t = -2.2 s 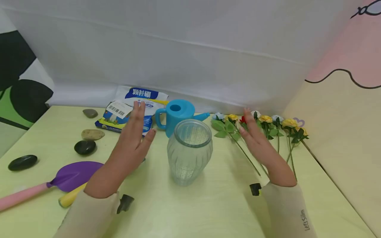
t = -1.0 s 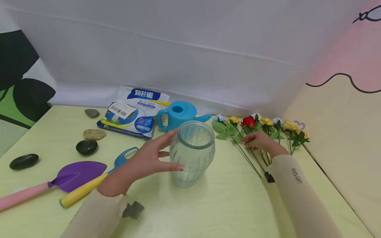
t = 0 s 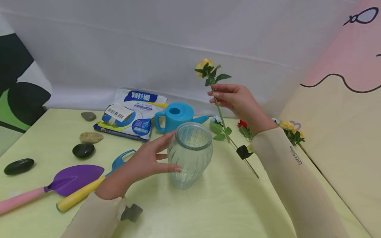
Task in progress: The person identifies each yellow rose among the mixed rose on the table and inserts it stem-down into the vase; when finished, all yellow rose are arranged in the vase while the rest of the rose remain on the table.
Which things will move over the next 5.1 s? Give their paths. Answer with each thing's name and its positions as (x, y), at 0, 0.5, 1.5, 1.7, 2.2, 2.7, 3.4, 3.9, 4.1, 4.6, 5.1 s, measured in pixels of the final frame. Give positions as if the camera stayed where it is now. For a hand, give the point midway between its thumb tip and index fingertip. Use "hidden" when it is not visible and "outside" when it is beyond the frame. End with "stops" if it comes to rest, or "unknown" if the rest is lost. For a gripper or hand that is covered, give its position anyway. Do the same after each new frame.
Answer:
yellow rose: (215, 100) (195, 78) (175, 117) (179, 124) (181, 129) stops
yellow rose: (265, 131) (265, 131) (265, 131) (265, 131) (265, 131) (265, 131) (265, 131) (269, 144) (269, 144) (268, 136) (247, 123)
right hand: (207, 91) (188, 89) (179, 131) (186, 132) (225, 112) (258, 124) (258, 141) (258, 142) (258, 142) (257, 132) (237, 113)

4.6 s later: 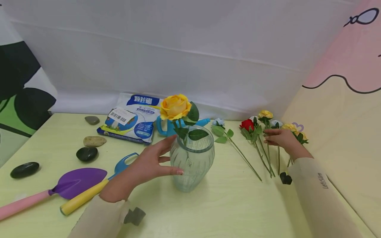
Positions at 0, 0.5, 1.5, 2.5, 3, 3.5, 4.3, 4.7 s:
yellow rose: (267, 138) (246, 125) (211, 102) (196, 120) stops
right hand: (258, 133) (238, 115) (203, 102) (189, 131) (198, 134) (227, 128) (283, 136) unknown

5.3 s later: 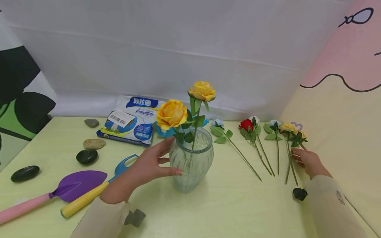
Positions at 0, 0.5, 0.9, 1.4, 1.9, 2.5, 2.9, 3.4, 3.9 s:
yellow rose: (292, 153) (294, 151) (291, 135) (264, 113) (238, 94) (221, 105) (214, 113) (208, 125) (208, 124)
right hand: (285, 149) (285, 146) (283, 132) (256, 110) (231, 93) (202, 123) (200, 128) (202, 137) (225, 131)

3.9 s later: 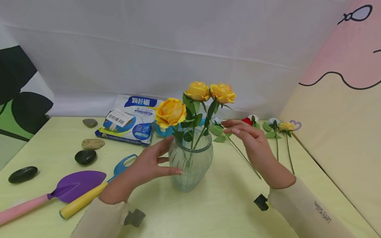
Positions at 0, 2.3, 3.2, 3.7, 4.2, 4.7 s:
yellow rose: (288, 147) hidden (283, 141) (264, 124) (241, 111) (242, 113)

